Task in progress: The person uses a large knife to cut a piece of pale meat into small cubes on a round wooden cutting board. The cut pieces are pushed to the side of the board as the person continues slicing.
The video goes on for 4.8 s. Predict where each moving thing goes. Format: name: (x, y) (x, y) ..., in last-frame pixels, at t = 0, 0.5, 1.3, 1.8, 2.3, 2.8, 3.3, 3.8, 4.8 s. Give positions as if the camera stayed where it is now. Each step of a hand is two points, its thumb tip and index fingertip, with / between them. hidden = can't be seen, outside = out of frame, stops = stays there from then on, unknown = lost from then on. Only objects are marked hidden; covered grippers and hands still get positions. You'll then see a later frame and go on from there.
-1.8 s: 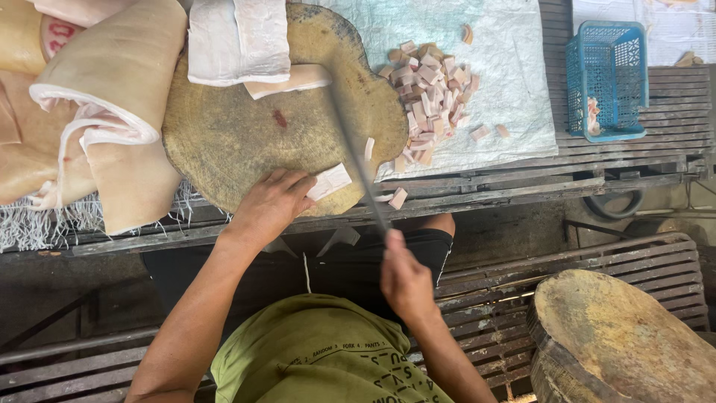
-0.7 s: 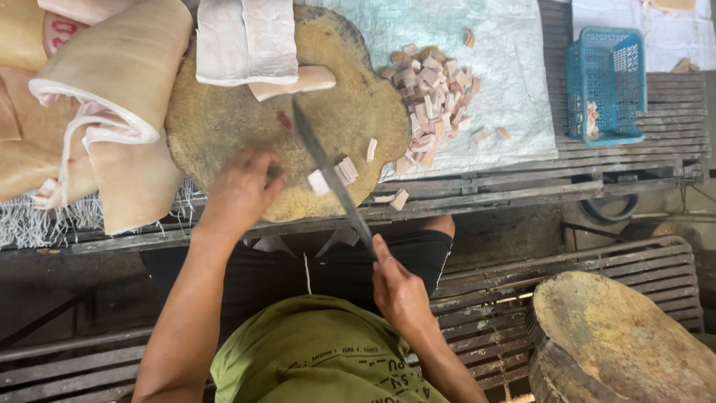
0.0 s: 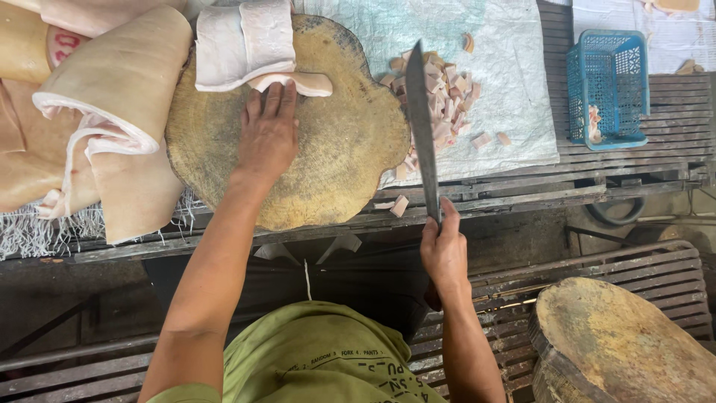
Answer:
large steel knife: (426, 157) (395, 173) (381, 163) (362, 176) (357, 175) (350, 173) (337, 182) (330, 189) (392, 153)
long pork strip with skin: (291, 83) (299, 79) (332, 185) (323, 192) (324, 190) (321, 190) (322, 191) (315, 189) hidden
left hand: (296, 116)/(290, 79) (288, 93)/(283, 67) (327, 186)/(320, 168) (306, 193)/(306, 181) (310, 189)/(309, 177) (312, 189)/(309, 179) (314, 187)/(310, 182) (290, 189)/(284, 184) (245, 64)/(204, 61)
right hand: (429, 220)/(445, 197) (402, 235)/(415, 211) (399, 249)/(410, 219) (392, 256)/(399, 227) (389, 261)/(397, 230) (386, 262)/(392, 231) (378, 265)/(380, 235) (371, 269)/(378, 238) (406, 227)/(421, 201)

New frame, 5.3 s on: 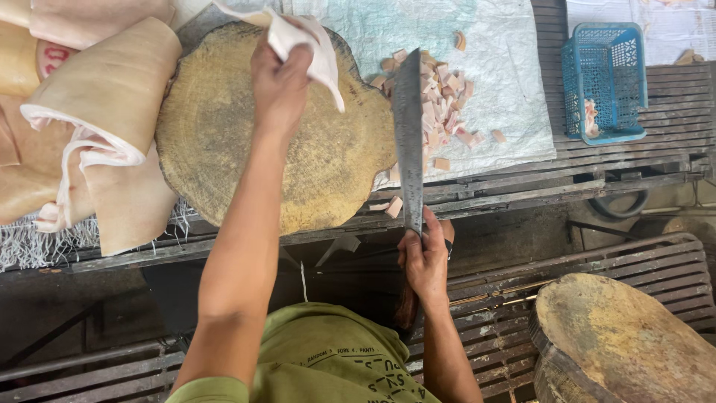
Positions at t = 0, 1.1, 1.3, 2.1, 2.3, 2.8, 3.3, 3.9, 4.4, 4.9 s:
large steel knife: (411, 162) (464, 165) (424, 158) (457, 167) (365, 179) (413, 139) (353, 174) (368, 160) (333, 167) (406, 153)
pale pork skin slab: (300, 47) (404, 117) (339, 148) (339, 157) (334, 158) (305, 192) (289, 203) (308, 176) (302, 175) (311, 172)
left hand: (306, 54)/(304, 37) (411, 108)/(408, 90) (313, 141)/(307, 129) (306, 191)/(284, 162) (300, 194)/(288, 165) (299, 206)/(286, 176) (284, 213)/(285, 182) (285, 164)/(290, 147) (277, 156)/(271, 141) (276, 154)/(274, 140)
right hand: (411, 232)/(423, 206) (445, 242)/(464, 213) (419, 253)/(436, 224) (423, 262)/(428, 243) (397, 269)/(401, 238) (416, 254)/(437, 227) (385, 252)/(389, 221) (391, 248)/(400, 218) (368, 247)/(370, 216) (390, 244)/(397, 217)

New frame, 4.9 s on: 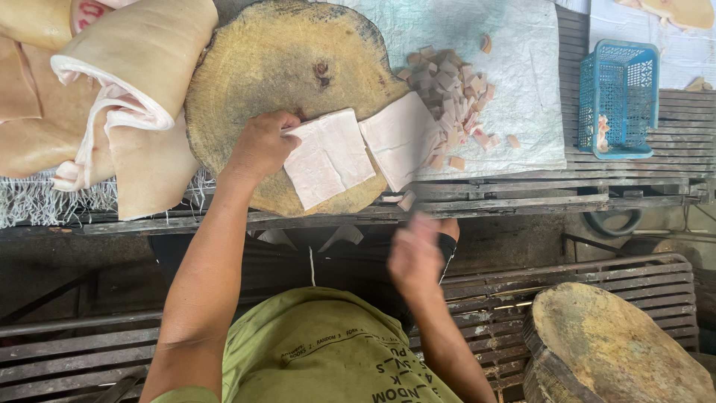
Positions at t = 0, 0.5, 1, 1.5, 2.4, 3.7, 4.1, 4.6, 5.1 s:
large steel knife: (425, 146) (365, 145) (383, 150) (341, 161) (364, 155) (397, 167) (419, 168) (381, 163) (423, 164)
pale pork skin slab: (329, 158) (315, 162) (325, 166) (319, 170) (323, 173) (340, 182) hidden hidden hidden
left hand: (295, 138)/(293, 125) (303, 143)/(296, 136) (309, 175)/(284, 148) (305, 179)/(283, 154) (315, 178)/(296, 171) (332, 185)/(339, 163) (348, 186)/(366, 154) (287, 147)/(301, 139) (321, 194)/(389, 146)
right hand: (402, 234)/(412, 207) (389, 229)/(398, 198) (395, 238)/(408, 206) (378, 245)/(380, 213) (385, 244)/(394, 213) (398, 249)/(412, 217) (417, 248)/(431, 217) (399, 253)/(412, 221) (420, 245)/(434, 215)

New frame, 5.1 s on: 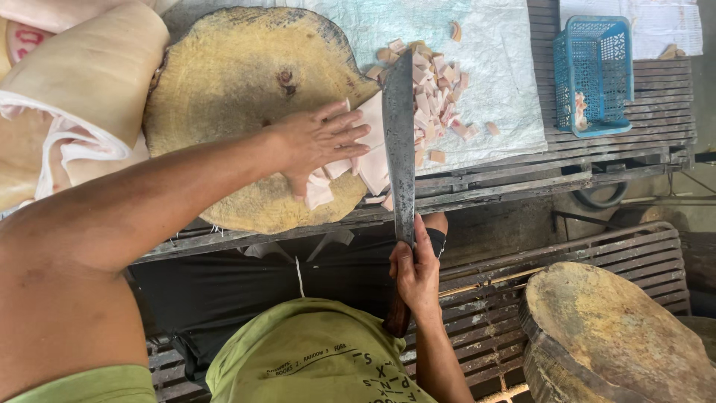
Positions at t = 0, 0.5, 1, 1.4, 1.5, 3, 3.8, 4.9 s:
large steel knife: (402, 162) (401, 158) (419, 155) (413, 153) (408, 156) (376, 132) (414, 143) (396, 126)
square piece of pork skin: (374, 143) (374, 143) (377, 141) (330, 79) (330, 74) (317, 72) (377, 96) (335, 163)
left hand: (298, 202)/(365, 146) (314, 136)/(329, 115) (366, 120)/(363, 110) (306, 61)/(288, 41) (317, 101)/(283, 37) (290, 92)/(272, 49) (365, 68)/(358, 64) (314, 171)/(292, 152)
right hand: (404, 246)/(417, 214) (403, 242)/(417, 211) (412, 237)/(429, 206) (408, 236)/(425, 206) (404, 238)/(420, 208) (380, 210)/(393, 177) (405, 217)/(423, 185) (406, 243)/(426, 211)

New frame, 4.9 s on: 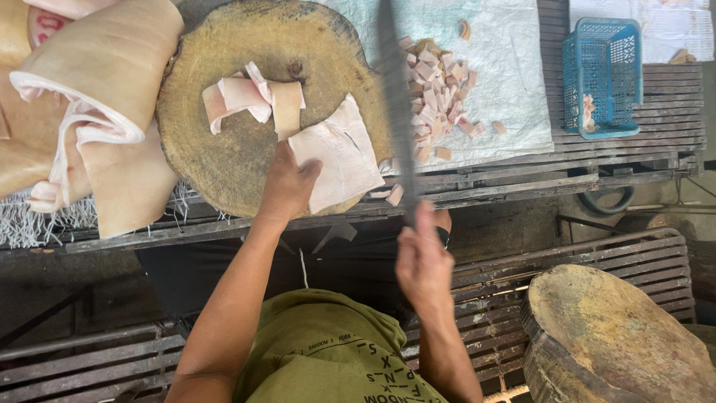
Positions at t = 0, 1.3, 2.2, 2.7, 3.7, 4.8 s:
large steel knife: (398, 118) (408, 133) (419, 132) (397, 130) (337, 144) (349, 150)
square piece of pork skin: (338, 154) (329, 167) (322, 166) (322, 166) (320, 165) (316, 174)
narrow pork skin strip: hidden (372, 128) (360, 131) (284, 76) (269, 40) (269, 40)
left hand: (317, 162)/(295, 143) (323, 149)/(334, 128) (324, 105)/(337, 94) (290, 131)/(268, 84) (298, 175)/(277, 149) (291, 173)/(280, 157)
right hand: (407, 234)/(426, 202) (405, 216)/(419, 182) (412, 208)/(428, 174) (395, 213)/(410, 181) (376, 231)/(379, 199) (378, 250)/(385, 220)

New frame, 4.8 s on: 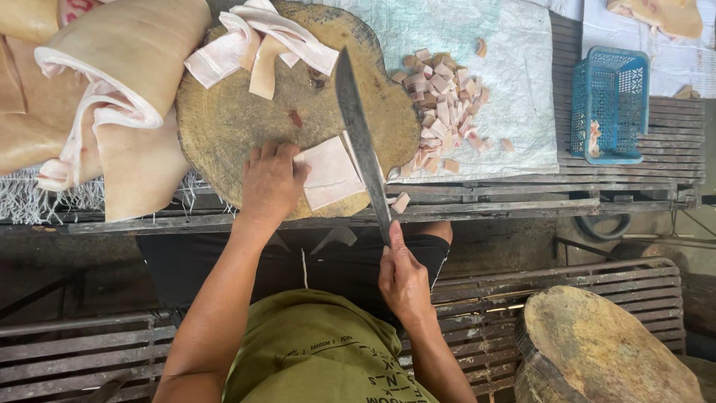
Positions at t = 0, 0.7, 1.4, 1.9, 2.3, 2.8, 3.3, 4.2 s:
large steel knife: (365, 151) (373, 154) (410, 159) (418, 162) (407, 155) (396, 154) (382, 158) (426, 148)
square piece of pork skin: (329, 172) (329, 175) (342, 163) hidden hidden hidden hidden hidden
left hand: (305, 170)/(295, 153) (295, 164)/(290, 156) (344, 170)/(370, 126) (336, 171)/(349, 154) (317, 156)/(335, 137) (326, 109)/(313, 83) (332, 198)/(328, 166) (329, 202)/(331, 181)
right hand: (386, 252)/(395, 223) (379, 261)/(387, 230) (410, 249)/(424, 216) (415, 242)/(429, 211) (406, 236)/(421, 205) (399, 235)/(412, 203) (395, 245)/(409, 213) (412, 257)/(432, 231)

